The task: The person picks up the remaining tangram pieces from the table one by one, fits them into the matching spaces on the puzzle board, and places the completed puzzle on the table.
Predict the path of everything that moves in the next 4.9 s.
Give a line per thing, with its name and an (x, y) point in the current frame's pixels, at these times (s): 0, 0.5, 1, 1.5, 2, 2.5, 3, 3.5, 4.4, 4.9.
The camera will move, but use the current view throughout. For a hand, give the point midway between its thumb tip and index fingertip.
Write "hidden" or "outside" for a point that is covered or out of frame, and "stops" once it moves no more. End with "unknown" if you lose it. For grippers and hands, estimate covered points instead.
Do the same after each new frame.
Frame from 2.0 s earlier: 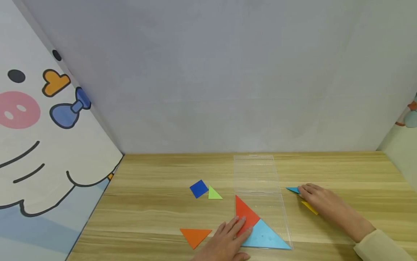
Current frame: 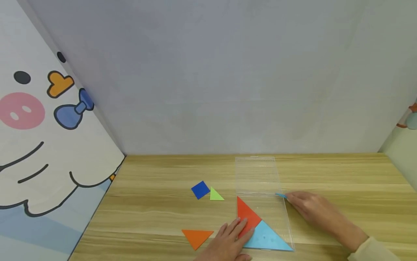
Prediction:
blue parallelogram tangram piece: (284, 196) (274, 202) (264, 202) (259, 204) (257, 204) (254, 204) (250, 203) (248, 202) stops
right hand: (281, 195) (271, 201) (262, 200) (258, 203) (256, 206) (252, 203) (250, 203) (249, 203) stops

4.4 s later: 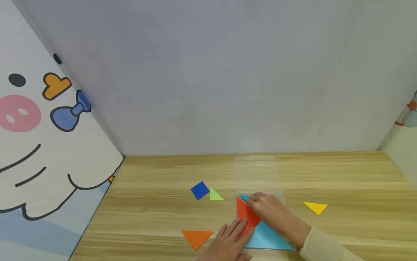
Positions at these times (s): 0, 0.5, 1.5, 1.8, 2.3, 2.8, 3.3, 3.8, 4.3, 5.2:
right hand: (246, 200) (245, 200) (239, 205) (240, 206) (241, 206) (241, 208) (240, 208) (247, 207) (252, 207) (254, 207)

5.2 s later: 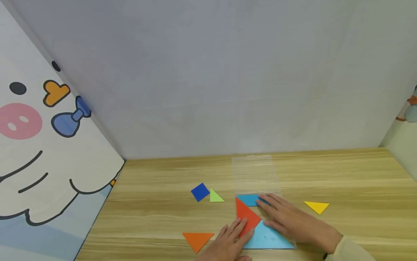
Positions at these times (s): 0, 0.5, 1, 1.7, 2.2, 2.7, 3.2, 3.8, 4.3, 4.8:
small yellow triangle tangram piece: (318, 207) (318, 207) (318, 207) (318, 207) (318, 207) (317, 207) (317, 206) (310, 203) (308, 203) (303, 203)
right hand: (255, 206) (259, 204) (271, 205) (284, 201) (299, 204) (307, 207) (309, 208) (308, 203) (308, 203) (302, 203)

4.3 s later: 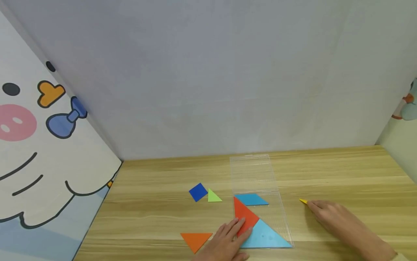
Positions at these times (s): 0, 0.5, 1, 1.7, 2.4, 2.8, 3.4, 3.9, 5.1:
small yellow triangle tangram piece: (305, 202) (301, 202) (292, 202) (280, 204) (268, 207) (265, 209) (259, 209) stops
right hand: (305, 202) (299, 202) (291, 202) (280, 202) (268, 205) (265, 204) (261, 208) (257, 211) (249, 212)

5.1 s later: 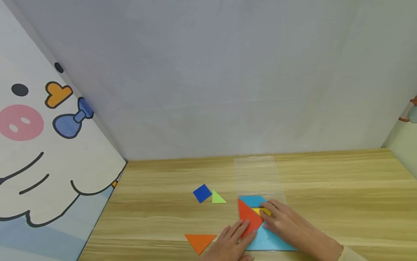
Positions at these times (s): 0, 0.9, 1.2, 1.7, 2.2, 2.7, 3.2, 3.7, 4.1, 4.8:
left hand: (251, 237) (251, 236) (251, 237) (250, 234) (230, 213) (217, 198) (212, 191) (207, 188) (204, 189) (199, 190)

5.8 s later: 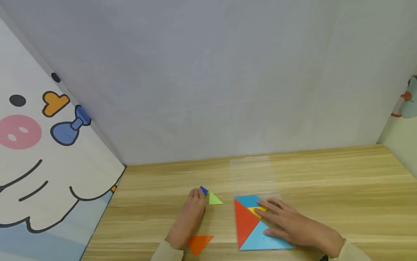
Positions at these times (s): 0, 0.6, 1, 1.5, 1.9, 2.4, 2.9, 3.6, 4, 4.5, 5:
dark blue square tangram piece: (203, 191) (202, 190) (198, 190) (198, 189) (203, 190) (205, 210) (202, 208) (199, 205) stops
left hand: (197, 191) (196, 191) (200, 189) (202, 188) (202, 188) (205, 197) (203, 200) stops
right hand: (254, 215) (273, 211) (280, 210) (282, 211) (282, 211) stops

